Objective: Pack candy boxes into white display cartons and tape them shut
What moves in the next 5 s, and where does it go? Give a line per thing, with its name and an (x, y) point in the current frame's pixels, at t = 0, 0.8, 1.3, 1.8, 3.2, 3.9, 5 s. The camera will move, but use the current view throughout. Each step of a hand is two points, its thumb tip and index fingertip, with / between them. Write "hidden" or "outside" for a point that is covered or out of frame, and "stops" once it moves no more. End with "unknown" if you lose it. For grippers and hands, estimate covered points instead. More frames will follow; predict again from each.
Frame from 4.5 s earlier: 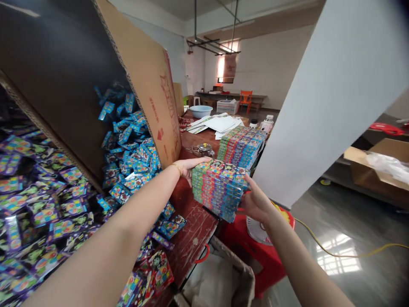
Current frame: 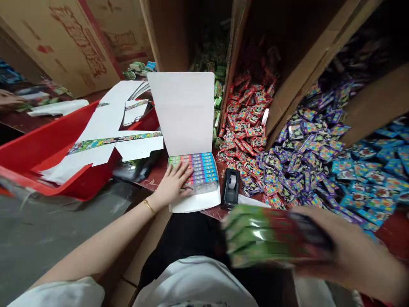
stack of multicolored candy boxes: (195, 172) (182, 178) (187, 175) (190, 177) (189, 176) (187, 177) (184, 175)
multicolored candy box: (278, 239) (180, 206) (265, 197) (274, 196) (271, 195) (229, 160) hidden
left hand: (191, 189)/(193, 168) (171, 198)/(181, 185) (182, 185)/(186, 180) (189, 203)/(190, 187) (193, 206)/(196, 189) (183, 205)/(181, 179) (178, 205)/(175, 178)
right hand: (293, 261)/(286, 213) (194, 206)/(193, 200) (269, 209)/(275, 206) (258, 206)/(264, 202) (250, 204)/(257, 201) (222, 169)/(229, 159) (181, 192)/(185, 173)

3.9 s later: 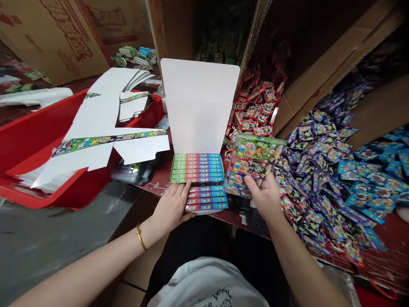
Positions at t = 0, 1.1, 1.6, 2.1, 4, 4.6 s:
white display carton with green printed lid: (198, 148) (198, 148) (195, 153) (196, 198) (184, 181) hidden
left hand: (196, 211)/(193, 183) (192, 212)/(188, 184) (163, 174)/(174, 169) (174, 171)/(182, 166) unknown
right hand: (246, 175)/(250, 163) (196, 198)/(197, 177) (220, 177)/(223, 170) (224, 153)/(210, 159) (216, 195)/(216, 160) (251, 200)/(250, 186)

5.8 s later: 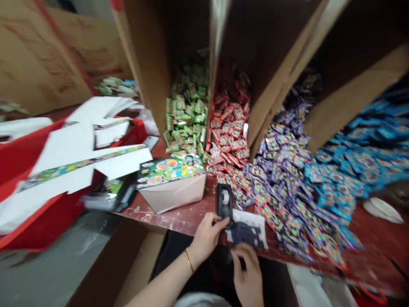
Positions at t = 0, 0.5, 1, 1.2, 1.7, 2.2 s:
white display carton with green printed lid: (173, 182) (170, 180) (171, 178) (172, 179) (174, 176) (165, 234)
left hand: (218, 226)/(228, 218) (163, 194)/(165, 179) (161, 192)/(163, 181) (160, 191)/(163, 183) (164, 191)/(167, 184) (70, 282)/(124, 280)
right hand: (238, 245)/(234, 248) (177, 167)/(164, 167) (166, 164)/(154, 162) (166, 177)/(159, 164) (168, 177)/(166, 155) (142, 267)/(111, 256)

